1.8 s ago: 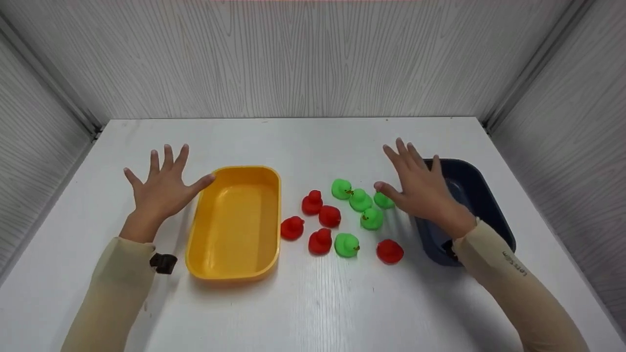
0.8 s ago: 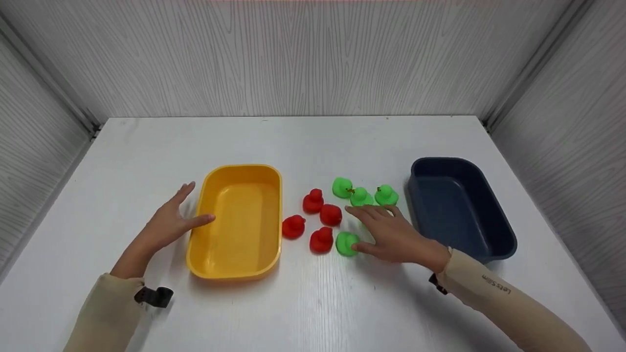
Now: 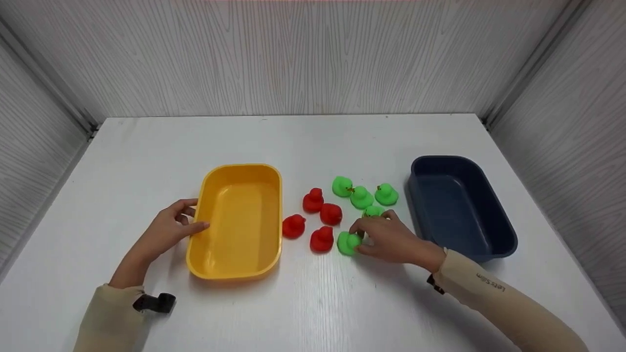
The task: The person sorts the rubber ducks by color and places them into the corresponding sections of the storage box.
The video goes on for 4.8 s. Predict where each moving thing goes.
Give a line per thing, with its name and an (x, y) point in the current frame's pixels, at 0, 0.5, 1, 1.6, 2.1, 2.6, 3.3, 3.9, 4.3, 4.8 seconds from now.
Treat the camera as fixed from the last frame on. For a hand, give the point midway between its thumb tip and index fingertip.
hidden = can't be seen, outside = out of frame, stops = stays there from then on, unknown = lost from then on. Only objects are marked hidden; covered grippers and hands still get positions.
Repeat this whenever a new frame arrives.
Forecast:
green rubber duck: (348, 243) (352, 230) (324, 222) (266, 233) (243, 238) (241, 247) (239, 262) stops
right hand: (350, 236) (352, 223) (325, 216) (267, 224) (243, 230) (240, 239) (237, 253) (252, 201) (283, 183) (336, 185)

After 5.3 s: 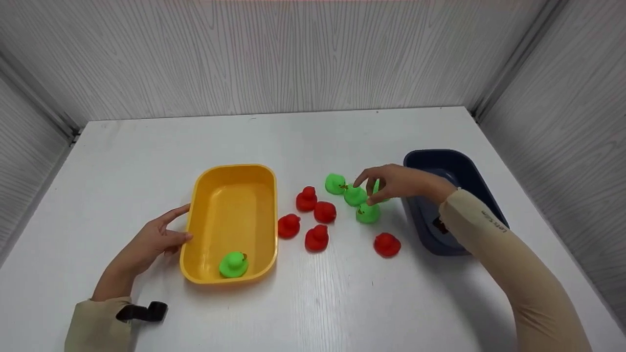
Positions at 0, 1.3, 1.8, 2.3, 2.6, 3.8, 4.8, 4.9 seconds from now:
green rubber duck: (368, 213) (368, 212) (364, 195) (350, 178) (332, 175) (249, 214) (257, 233) (256, 234)
right hand: (356, 191) (364, 206) (364, 187) (350, 170) (332, 169) (245, 205) (250, 225) (249, 227)

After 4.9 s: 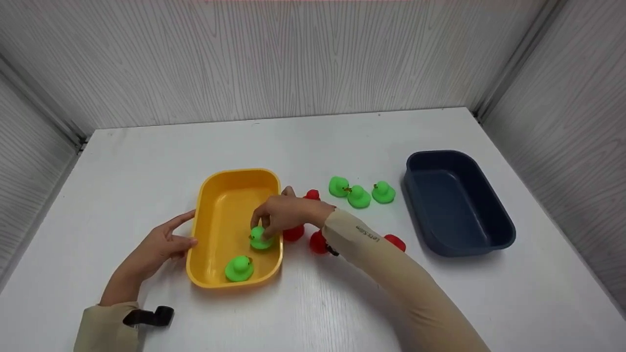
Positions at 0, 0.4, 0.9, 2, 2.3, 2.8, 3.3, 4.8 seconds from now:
green rubber duck: (359, 197) (359, 197) (359, 197) (359, 197) (359, 197) (359, 197) (359, 197) (352, 178)
right hand: (254, 231) (255, 232) (259, 207) (334, 170) (342, 176) (350, 180) (354, 184) (348, 171)

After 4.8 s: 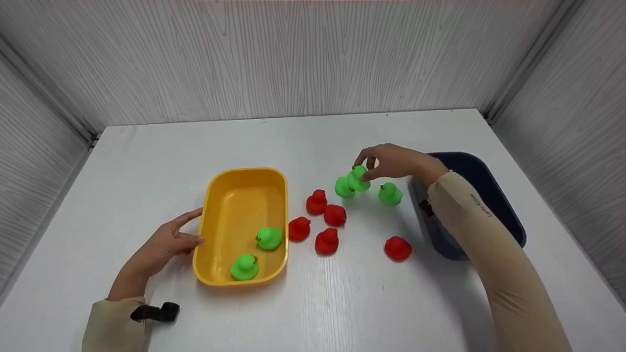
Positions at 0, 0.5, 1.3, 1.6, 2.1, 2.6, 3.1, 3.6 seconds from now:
green rubber duck: (359, 179) (339, 170) (293, 169) (281, 180) (259, 196) (246, 214) (242, 227) (243, 233)
right hand: (354, 171) (337, 163) (290, 161) (278, 172) (255, 188) (242, 206) (235, 221) (234, 226)

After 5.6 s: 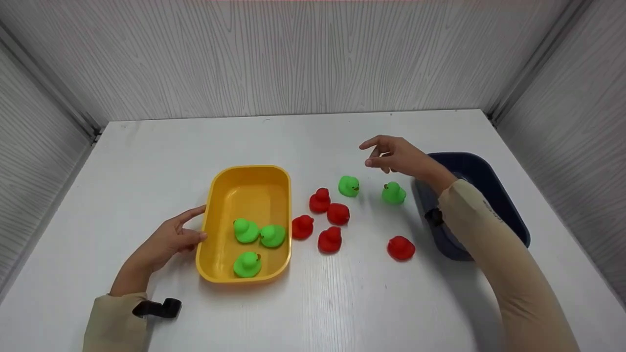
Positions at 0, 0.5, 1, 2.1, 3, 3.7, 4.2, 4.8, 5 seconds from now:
green rubber duck: (348, 186) (348, 186) (348, 186) (349, 185) (331, 174) (293, 186) (278, 187) (270, 194) (267, 198)
right hand: (357, 152) (353, 167) (349, 180) (350, 179) (332, 171) (296, 182) (279, 184) (271, 189) (269, 193)

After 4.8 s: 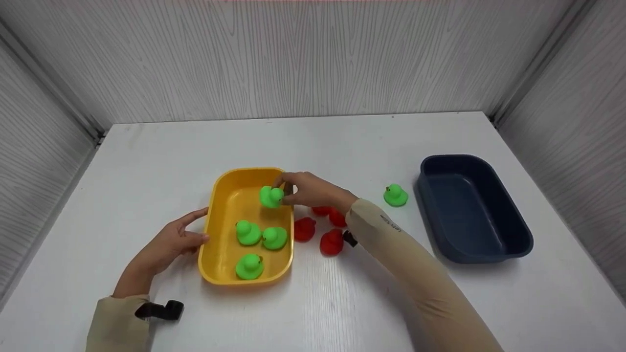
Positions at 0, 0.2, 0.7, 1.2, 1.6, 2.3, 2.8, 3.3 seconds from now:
right hand: (273, 192) (271, 195) (271, 200) (276, 189) (300, 174) (354, 172) (375, 173) (390, 172)

